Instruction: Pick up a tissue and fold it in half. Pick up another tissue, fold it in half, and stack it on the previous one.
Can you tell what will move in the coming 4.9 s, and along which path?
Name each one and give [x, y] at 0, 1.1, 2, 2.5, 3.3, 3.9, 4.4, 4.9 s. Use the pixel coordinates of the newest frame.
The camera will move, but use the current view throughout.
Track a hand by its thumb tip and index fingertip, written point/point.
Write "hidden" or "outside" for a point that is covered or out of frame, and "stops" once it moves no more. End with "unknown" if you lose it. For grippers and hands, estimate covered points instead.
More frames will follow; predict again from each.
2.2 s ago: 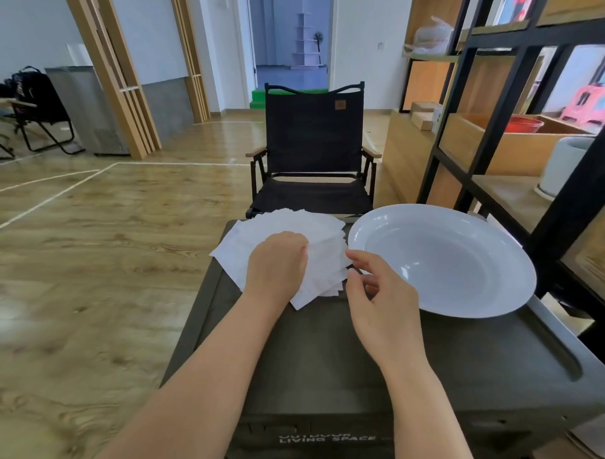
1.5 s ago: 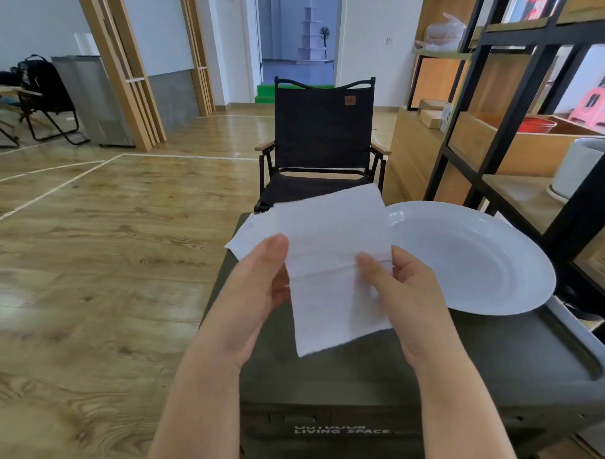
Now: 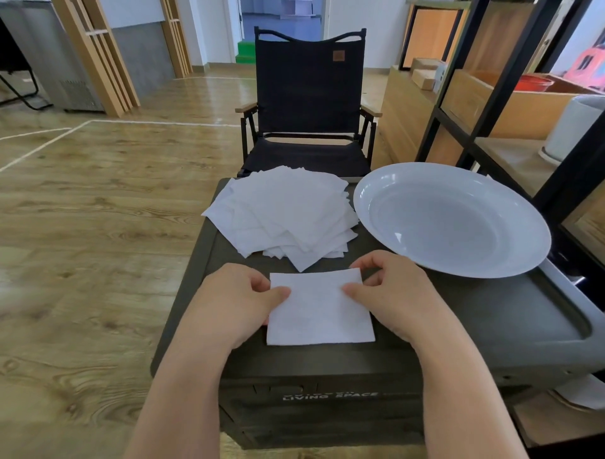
white tissue: [319, 308] [321, 323] [321, 323] [321, 323] [321, 323] [321, 323] [321, 323] hidden
white tissue: hidden hidden [319, 188] [365, 139] [317, 243] [342, 255] [323, 309] [319, 322]
left hand: [286, 283]/[276, 303] [306, 222]/[307, 213] [321, 206]/[316, 215] [292, 222]/[290, 228] [292, 235]/[279, 191] [294, 239]/[299, 234] [283, 280]/[283, 293] [282, 290]/[269, 301]
right hand: [341, 283]/[349, 266] [343, 257]/[352, 258] [346, 250]/[352, 257] [319, 244]/[357, 169] [339, 245]/[358, 190] [359, 236]/[349, 232] [340, 291]/[346, 270] [337, 300]/[348, 274]

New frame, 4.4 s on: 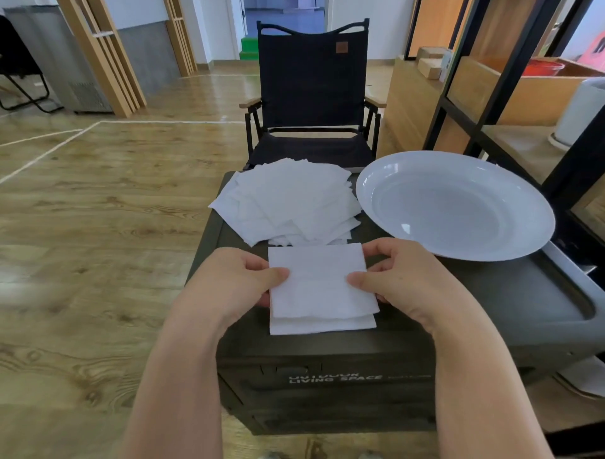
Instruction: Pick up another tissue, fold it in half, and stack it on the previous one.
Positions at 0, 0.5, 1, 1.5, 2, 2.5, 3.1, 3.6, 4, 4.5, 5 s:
white tissue: [320, 281] [318, 296] [316, 300] [326, 288] [326, 288] [326, 288] [326, 288] [326, 288] [326, 288] [326, 288] hidden
white tissue: hidden hidden hidden hidden [311, 177] [359, 185] [339, 229] [336, 244] [335, 251] [323, 288] [320, 293]
left hand: [286, 266]/[287, 278] [286, 276]/[274, 287] [285, 284]/[269, 294] [278, 230]/[262, 241] [275, 191]/[281, 192] [303, 207]/[313, 216] [320, 231]/[302, 180] [307, 235]/[307, 226] [302, 231]/[306, 239] [291, 265]/[281, 283] [287, 274]/[265, 282]
right hand: [342, 275]/[348, 256] [340, 285]/[351, 260] [342, 292]/[358, 269] [339, 270]/[363, 263] [343, 245]/[359, 243] [322, 242]/[358, 173] [366, 202]/[373, 187] [349, 247]/[354, 235] [355, 237]/[348, 235] [344, 279]/[355, 246] [346, 283]/[356, 251]

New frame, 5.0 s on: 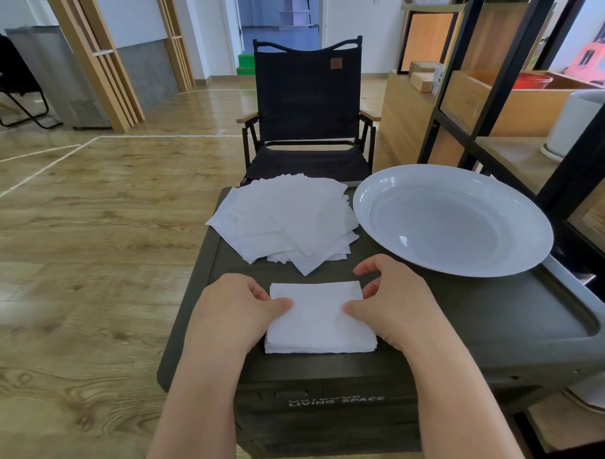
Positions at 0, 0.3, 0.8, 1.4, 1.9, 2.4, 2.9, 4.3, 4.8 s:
white tissue: [319, 316] [327, 327] [327, 327] [327, 327] [327, 327] [327, 327] [327, 327] hidden hidden
white tissue: hidden hidden [323, 210] [328, 247] [340, 267] [322, 262] [340, 272] [330, 324] [330, 324]
left hand: [285, 293]/[263, 301] [296, 247]/[295, 227] [311, 222]/[315, 222] [265, 199]/[280, 207] [323, 279]/[322, 248] [310, 259]/[304, 242] [290, 248]/[294, 251] [298, 221]/[303, 210] [297, 214]/[307, 215]
right hand: [345, 301]/[354, 268] [338, 279]/[352, 253] [347, 270]/[363, 248] [338, 260]/[338, 229] [372, 224]/[380, 218] [338, 275]/[340, 236] [358, 246]/[353, 236] [347, 265]/[369, 281] [353, 261]/[371, 275]

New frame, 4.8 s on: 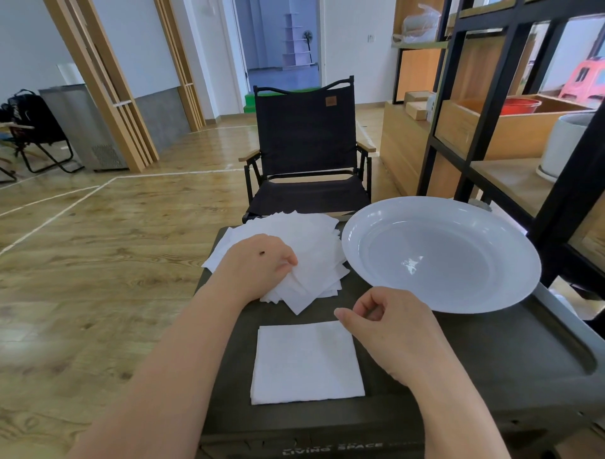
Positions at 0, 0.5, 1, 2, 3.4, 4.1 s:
white tissue: [298, 254] [273, 246] [281, 323] [298, 334] [297, 375] [297, 375]
left hand: [286, 253]/[296, 254] [233, 232]/[244, 238] [266, 294]/[261, 261] [272, 310]/[281, 306] [281, 256]/[290, 252] [272, 249]/[274, 255]
right hand: [335, 302]/[353, 316] [322, 275]/[348, 246] [316, 277]/[329, 238] [317, 308]/[313, 308] [335, 286]/[338, 283] [333, 287]/[336, 286]

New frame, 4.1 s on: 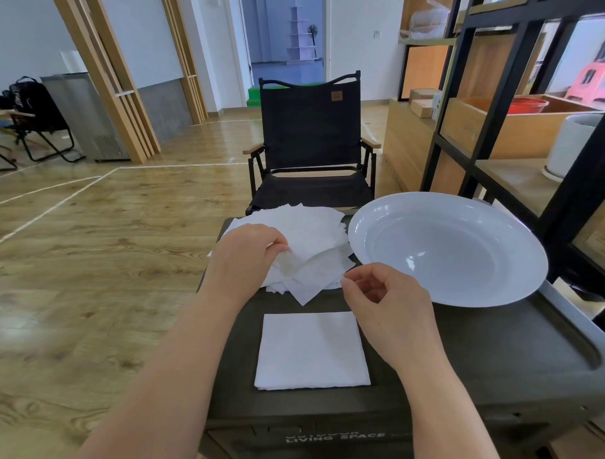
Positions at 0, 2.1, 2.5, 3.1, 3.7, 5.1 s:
white tissue: [302, 238] hidden [155, 321] [272, 302] [296, 340] [290, 391]
right hand: [341, 278]/[345, 277] [293, 228]/[299, 209] [283, 315]/[278, 302] [349, 290]/[346, 273] [334, 307]/[329, 314] [326, 304]/[337, 301]

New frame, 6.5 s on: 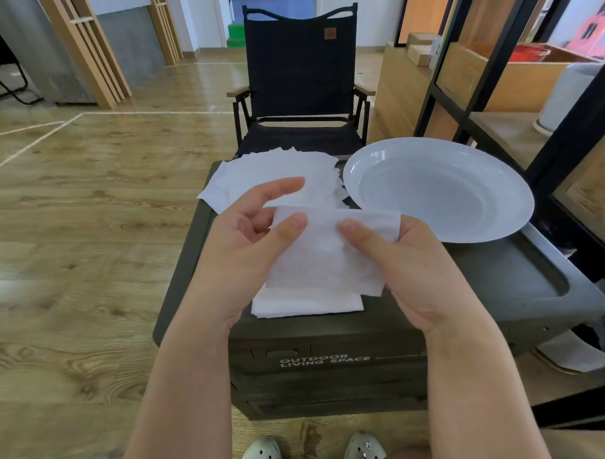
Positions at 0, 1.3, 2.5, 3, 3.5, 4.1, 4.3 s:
white tissue: [331, 251] [313, 248] [309, 282] [309, 282] [309, 282] hidden hidden
white tissue: hidden hidden hidden [285, 186] [282, 183] [309, 268] [318, 251]
left hand: [307, 221]/[308, 186] [294, 231]/[298, 231] [248, 204]/[246, 216] [263, 189]/[265, 186] [241, 171]/[248, 182] [220, 169]/[278, 189] [283, 216]/[255, 173]
right hand: [344, 223]/[331, 224] [344, 225]/[331, 233] [346, 239]/[355, 240] [356, 232]/[358, 236] [334, 230]/[346, 203] [337, 218]/[330, 209] [347, 214]/[341, 194]

